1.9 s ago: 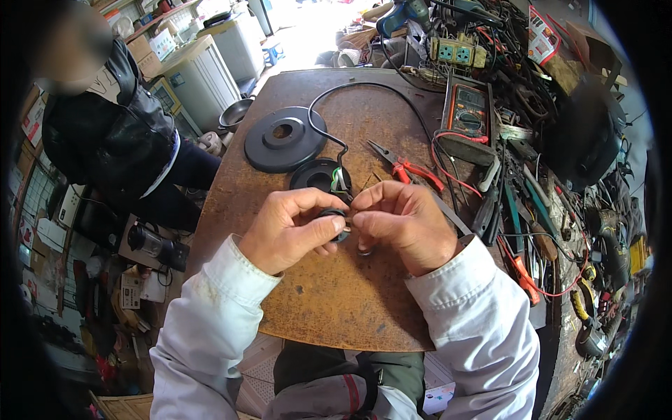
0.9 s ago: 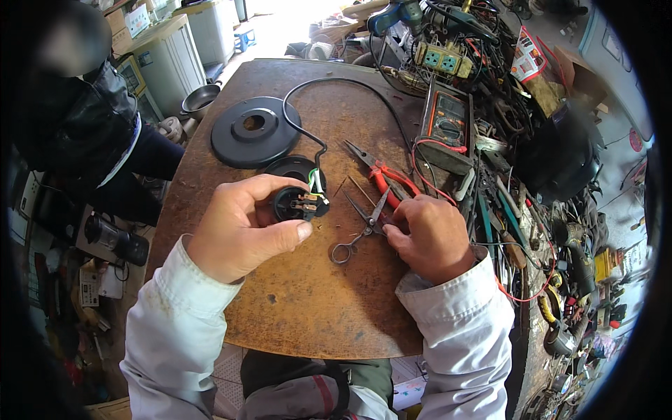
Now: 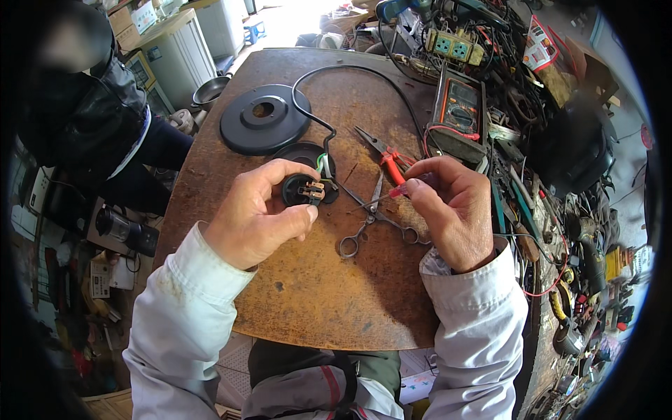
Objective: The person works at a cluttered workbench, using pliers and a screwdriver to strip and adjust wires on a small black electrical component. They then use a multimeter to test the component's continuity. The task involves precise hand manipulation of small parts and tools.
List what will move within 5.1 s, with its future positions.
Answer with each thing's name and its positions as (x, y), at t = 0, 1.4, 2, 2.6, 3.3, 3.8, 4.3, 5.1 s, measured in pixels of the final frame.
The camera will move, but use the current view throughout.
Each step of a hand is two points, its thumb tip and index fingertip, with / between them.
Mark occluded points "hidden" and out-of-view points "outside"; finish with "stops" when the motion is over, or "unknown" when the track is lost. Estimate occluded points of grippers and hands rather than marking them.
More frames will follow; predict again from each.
round black kettle connector with metal contacts: (302, 191) (297, 209) (302, 216) (301, 221) (305, 225) (311, 232) (314, 232) (309, 222)
small screwdriver with translucent purple handle: (399, 191) (407, 183) (404, 187) (403, 189) (398, 202) (383, 215) (391, 211) (405, 192)
left hand: (315, 211)/(316, 181) (332, 234)/(333, 204) (342, 229)/(342, 215) (336, 228)/(331, 222) (330, 230)/(326, 224) (329, 234)/(328, 226) (333, 237)/(332, 226) (326, 235)/(339, 200)
right hand: (412, 183)/(408, 181) (444, 166)/(431, 165) (438, 167)/(428, 167) (433, 170)/(424, 170) (420, 200)/(416, 191) (391, 209)/(397, 204) (402, 200)/(408, 198) (420, 186)/(419, 183)

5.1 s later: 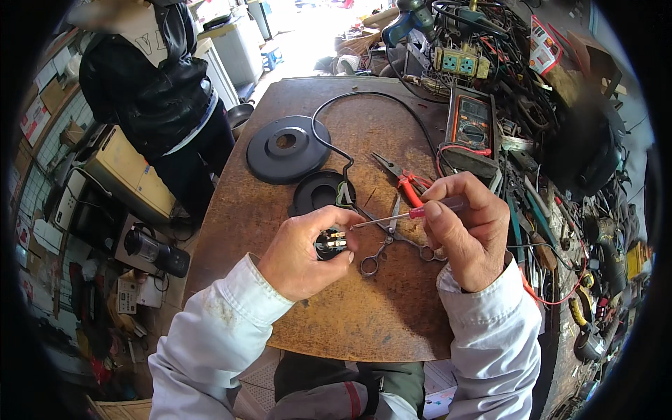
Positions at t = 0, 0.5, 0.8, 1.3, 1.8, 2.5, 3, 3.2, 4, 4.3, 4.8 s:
small screwdriver with translucent purple handle: (414, 213) (404, 216) (401, 219) (398, 220) (395, 226) (394, 229) (389, 228) (394, 225) (389, 228) stops
left hand: (347, 255)/(357, 223) (349, 251)/(356, 217) (350, 252)/(355, 220) (351, 250)/(355, 219) (351, 251)/(355, 224) (352, 248)/(353, 201) (344, 245)/(345, 188) (344, 245)/(346, 188) (344, 244)/(344, 183) (341, 242)/(341, 180) (339, 241)/(339, 179)
right hand: (426, 207)/(427, 204) (416, 213)/(414, 213) (413, 215)/(412, 215) (409, 219)/(409, 217) (402, 222)/(408, 220) (395, 216)/(410, 223) (395, 228)/(416, 223) (398, 219)/(417, 221) (388, 223)/(414, 227) (387, 228)/(411, 227) (389, 230)/(411, 230)

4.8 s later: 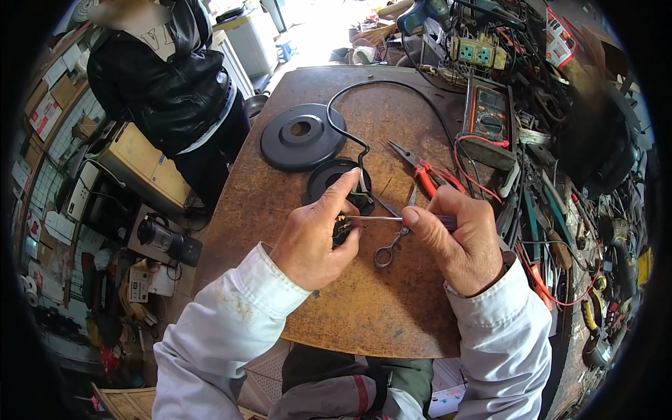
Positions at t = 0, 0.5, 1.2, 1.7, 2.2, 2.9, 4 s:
round black kettle connector with metal contacts: (341, 229) (344, 231) (344, 232) (343, 225) (354, 235) (359, 221) (355, 214)
small screwdriver with translucent purple handle: (403, 219) (405, 221) (406, 222) (449, 175) (415, 246) (400, 226) (394, 239)
left hand: (354, 231)/(355, 167) (355, 233)/(356, 166) (356, 233)/(359, 166) (361, 241)/(361, 162) (351, 254)/(364, 163) (358, 234)/(372, 186) (350, 222)/(359, 186)
right hand: (406, 220)/(428, 222) (403, 218)/(426, 225) (403, 222)/(424, 226) (455, 178)/(446, 184) (373, 243)/(377, 219) (375, 236)/(375, 233) (368, 236)/(365, 243)

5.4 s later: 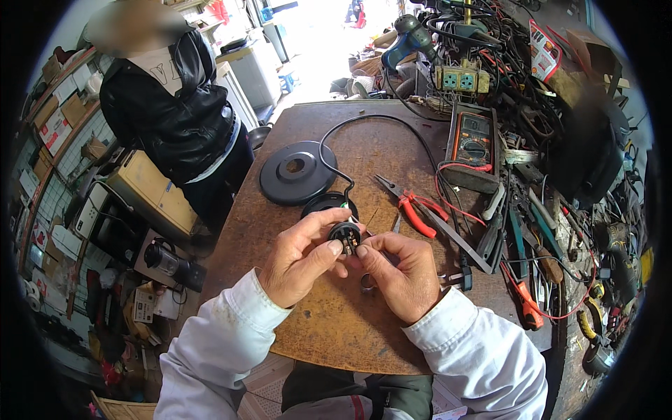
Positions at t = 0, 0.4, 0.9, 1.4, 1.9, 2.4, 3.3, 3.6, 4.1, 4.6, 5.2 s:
round black kettle connector with metal contacts: (345, 237) (331, 231) (322, 237) (326, 241) (328, 241) (323, 239) (322, 239) (304, 223) (313, 221) (330, 229) (338, 237)
small screwdriver with translucent purple handle: (386, 255) (420, 214) (365, 291) (368, 293) (366, 291) (364, 290) (365, 284) (439, 214) (427, 234) (413, 239) (415, 257)
left hand: (333, 242)/(347, 213) (336, 244)/(340, 209) (331, 252)/(338, 214) (335, 255)/(341, 223) (335, 256)/(342, 223) (332, 253)/(339, 221) (331, 254)/(338, 225) (316, 236)/(322, 208) (291, 209)/(321, 194) (314, 218)/(342, 208) (336, 243)/(351, 219)
right hand: (359, 252)/(357, 258) (406, 225)/(404, 206) (359, 303)/(354, 278) (362, 300)/(357, 281) (360, 299)/(356, 280) (360, 298)/(353, 279) (364, 291)/(358, 273) (454, 214)/(439, 211) (422, 236)/(423, 232) (415, 246)/(421, 242) (394, 255)/(400, 256)

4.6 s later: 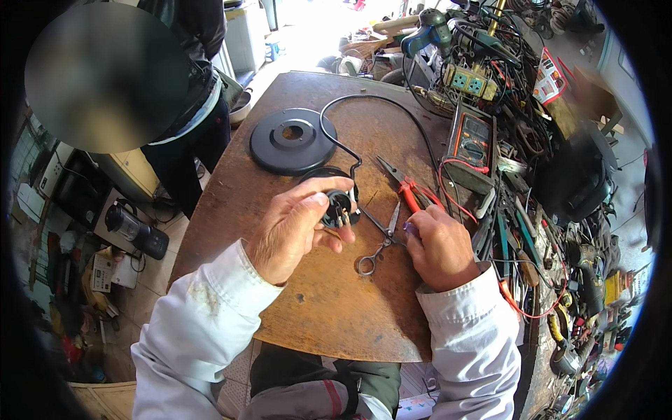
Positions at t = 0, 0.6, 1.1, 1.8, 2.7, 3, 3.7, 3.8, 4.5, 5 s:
round black kettle connector with metal contacts: (335, 208) (344, 217) (348, 221) (351, 226) (357, 230) (351, 229) (345, 229) (345, 229) (331, 199) (317, 194)
small screwdriver with translucent purple handle: (408, 227) (427, 246) (430, 225) (415, 235) (405, 234) (400, 234) (391, 234) (390, 233) (416, 214) (391, 227)
small metal contact strip: hidden hidden (383, 230) (372, 242) (369, 237) (363, 238) (358, 237) (357, 236) hidden hidden
left hand: (323, 194)/(347, 186) (345, 224)/(357, 199) (349, 232)/(363, 196) (361, 254)/(357, 207) (359, 253)/(362, 212) (355, 243)/(357, 212) (348, 242)/(357, 210) (347, 241)/(357, 210) (335, 217)/(337, 186) (336, 202)/(332, 178)
right hand: (410, 234)/(416, 231) (406, 243)/(413, 244) (400, 229)/(391, 230) (384, 242)/(377, 245) (376, 240)/(375, 247) (371, 241)/(369, 250) (365, 240)/(363, 246) (363, 239)/(363, 246) (419, 203)/(394, 219) (391, 221)/(394, 217)

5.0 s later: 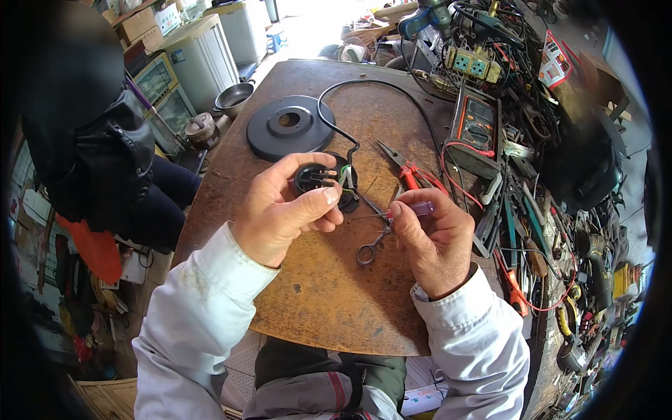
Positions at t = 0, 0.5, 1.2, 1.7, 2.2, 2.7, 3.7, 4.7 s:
round black kettle connector with metal contacts: (314, 181) (314, 182) (330, 219) (328, 225) (327, 226) (327, 227) (338, 214) (335, 209)
small screwdriver with translucent purple handle: (393, 214) (394, 213) (428, 198) (428, 209) (428, 211) (422, 210) (433, 201) (422, 203)
left hand: (332, 188)/(330, 163) (333, 189)/(332, 166) (363, 226)/(363, 216) (358, 228)/(356, 219) (357, 229)/(356, 220) (355, 230)/(355, 220) (342, 224)/(362, 190) (338, 224)/(357, 186)
right hand: (392, 207)/(396, 204) (395, 205)/(397, 201) (456, 175)/(440, 186) (447, 189)/(436, 194) (445, 195)/(437, 198) (430, 202)/(433, 193) (451, 181)/(447, 184) (430, 189)/(431, 191)

